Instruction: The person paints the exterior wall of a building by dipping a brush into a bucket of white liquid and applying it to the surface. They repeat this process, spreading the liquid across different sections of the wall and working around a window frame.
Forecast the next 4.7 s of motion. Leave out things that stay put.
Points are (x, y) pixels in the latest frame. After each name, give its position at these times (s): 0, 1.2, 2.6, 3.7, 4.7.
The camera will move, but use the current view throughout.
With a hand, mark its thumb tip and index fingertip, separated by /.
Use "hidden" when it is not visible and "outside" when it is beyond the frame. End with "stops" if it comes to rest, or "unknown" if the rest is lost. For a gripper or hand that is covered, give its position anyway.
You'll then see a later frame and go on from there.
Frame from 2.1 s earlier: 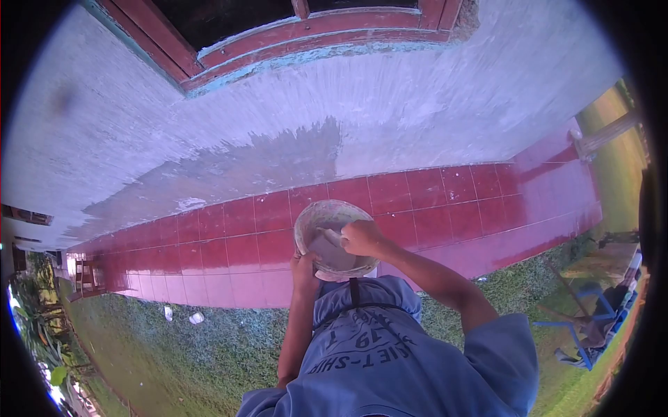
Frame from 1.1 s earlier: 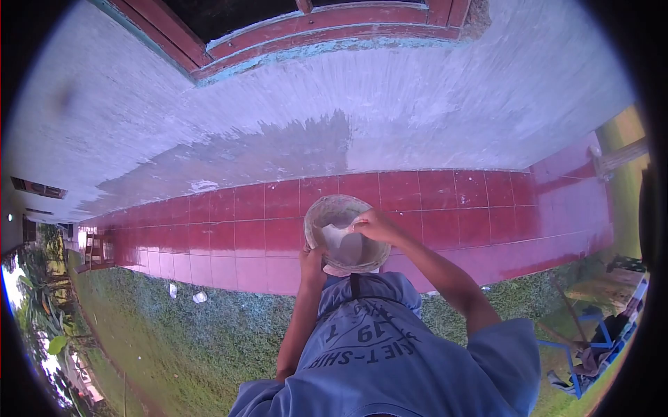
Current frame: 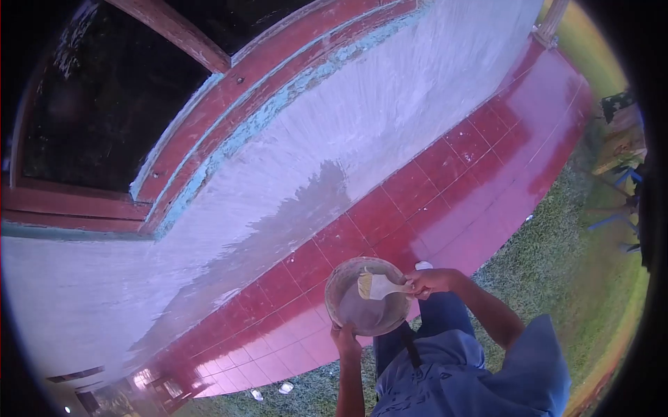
round paint bucket: (368, 296) (351, 272) (351, 283) (357, 284) (360, 281)
wide white paintbrush: (380, 286) (356, 179) (339, 176) (361, 174) (367, 177)
left hand: (354, 324)/(347, 314) (338, 301)/(340, 294) (339, 307)/(336, 302) (347, 311)/(339, 302) (350, 307)/(350, 302)
right hand: (412, 290)/(401, 288) (359, 186)/(358, 190) (352, 190)/(350, 195) (368, 183)/(368, 191) (375, 186)/(375, 193)

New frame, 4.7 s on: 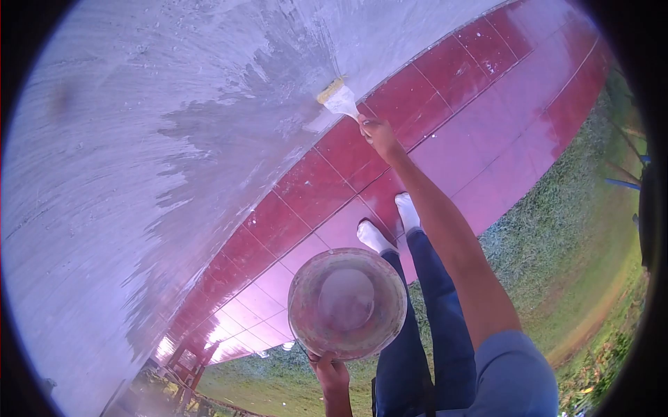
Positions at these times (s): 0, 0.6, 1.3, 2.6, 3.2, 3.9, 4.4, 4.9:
round paint bucket: (348, 303) (346, 305) (350, 306) (358, 301) (365, 306) (369, 329) (360, 387) outside
wide white paintbrush: (340, 100) (380, 29) (360, 67) (416, 18) (384, 55) (393, 101) hidden (485, 331)
left hand: (336, 353)/(335, 351) (335, 355)/(332, 350) (339, 358)/(339, 351) (344, 353)/(341, 348) (348, 361)/(351, 357) (357, 386)/(357, 382) outside outside
right hand: (359, 116)/(362, 130) (420, 67)/(410, 109) (382, 86)/(382, 112) (424, 46)/(422, 67) (400, 71)/(406, 94) (399, 101)/(402, 117) outside/(514, 59) (508, 339)/(500, 348)

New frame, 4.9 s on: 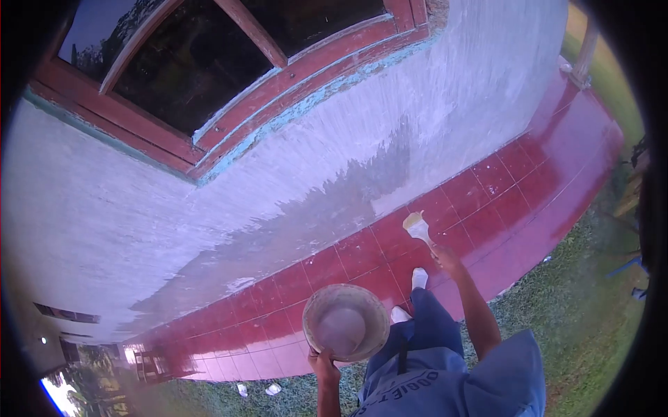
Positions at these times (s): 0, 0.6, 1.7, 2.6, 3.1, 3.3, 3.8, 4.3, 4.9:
round paint bucket: (345, 323) (368, 329) (345, 350) (317, 361) (302, 359) (300, 358) (313, 351) (339, 312) (386, 257)
wide white paintbrush: (419, 228) (387, 320) (342, 345) (304, 363) (256, 367) (308, 363) (296, 349) (342, 313) (421, 230)
left hand: (331, 350)/(326, 339) (349, 355)/(346, 340) (338, 373)/(330, 359) (318, 382)/(309, 372) (302, 383)/(292, 374) (302, 381)/(293, 372) (311, 376)/(301, 366) (327, 342)/(315, 328) (362, 281)/(358, 269)
right hand: (432, 241)/(434, 254) (402, 322)/(408, 319) (362, 348)/(365, 341) (332, 369)/(328, 359) (298, 385)/(291, 374) (331, 366)/(326, 359) (332, 363)/(328, 353) (365, 322)/(364, 312) (440, 243)/(435, 249)

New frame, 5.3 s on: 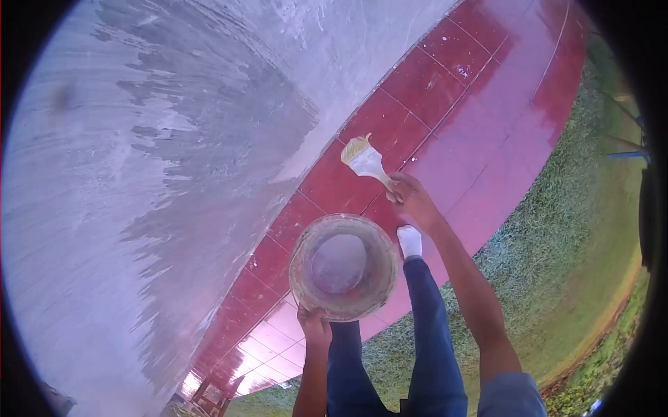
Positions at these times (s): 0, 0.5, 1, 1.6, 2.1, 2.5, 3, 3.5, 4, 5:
round paint bucket: (342, 267) (314, 298) (314, 305) (323, 315) (327, 318) (329, 317) (328, 319) (318, 323) (316, 328) (327, 275)
wide white paintbrush: (365, 162) outside (304, 70) (330, 102) (316, 1) (331, 97) (286, 88) (305, 125) (272, 137) (306, 172)
left hand: (322, 312)/(314, 293) (295, 339)/(287, 321) (294, 347)/(287, 330) (304, 356)/(295, 340) (309, 361)/(300, 350) (312, 359)/(302, 342) (310, 360)/(302, 352) (302, 365)/(292, 348) (298, 366)/(293, 364) (316, 307)/(309, 294)
right hand: (393, 180)/(386, 182) (393, 34)/(365, 39) (339, 78)/(337, 91) (345, 125)/(340, 130) (371, 37)/(353, 58) (349, 113)/(342, 125) (322, 111)/(320, 134) (321, 139)/(320, 153) (297, 152)/(303, 171) (314, 178)/(317, 185)

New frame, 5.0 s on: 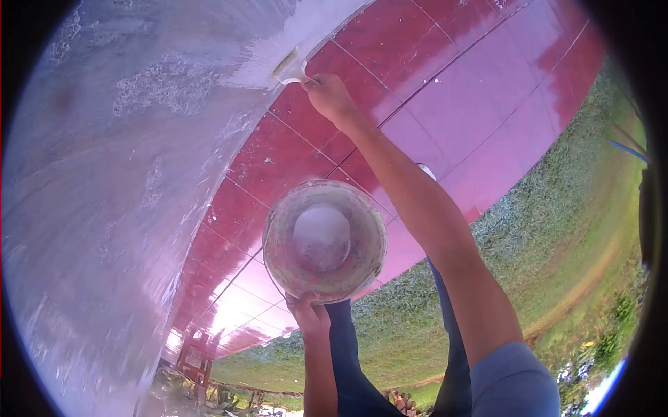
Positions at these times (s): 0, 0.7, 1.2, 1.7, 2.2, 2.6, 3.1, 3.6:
round paint bucket: (325, 242) (353, 227) (362, 227) (350, 225) (357, 212) (362, 202) (360, 198) (363, 190)
wide white paintbrush: (291, 70) (280, 78) (206, 128) (300, 91) (233, 131) (302, 72) (345, 34) (312, 63)
left hand: (312, 297)/(296, 274) (348, 274)/(342, 260) (354, 267)/(344, 256) (351, 264)/(335, 254) (358, 253)/(344, 244) (362, 243)/(345, 233) (359, 241)/(343, 233) (361, 231)/(347, 226)
right hand: (304, 80)/(308, 93) (299, 101)/(300, 108) (256, 153)/(266, 174) (308, 99)/(310, 110) (276, 137)/(286, 157) (321, 73)/(331, 70) (350, 46)/(344, 51) (311, 80)/(310, 89)

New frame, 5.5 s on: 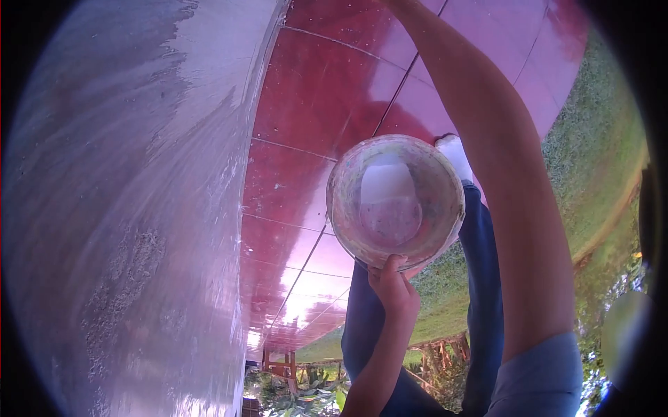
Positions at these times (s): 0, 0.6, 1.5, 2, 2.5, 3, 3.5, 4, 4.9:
round paint bucket: hidden (407, 204) (412, 211) (414, 223) (405, 229) (412, 231) (407, 230) (413, 227) (421, 220)
wide white paintbrush: hidden (255, 185) (249, 178) (187, 175) (257, 100) (152, 227) (275, 88) (74, 212) (127, 110)

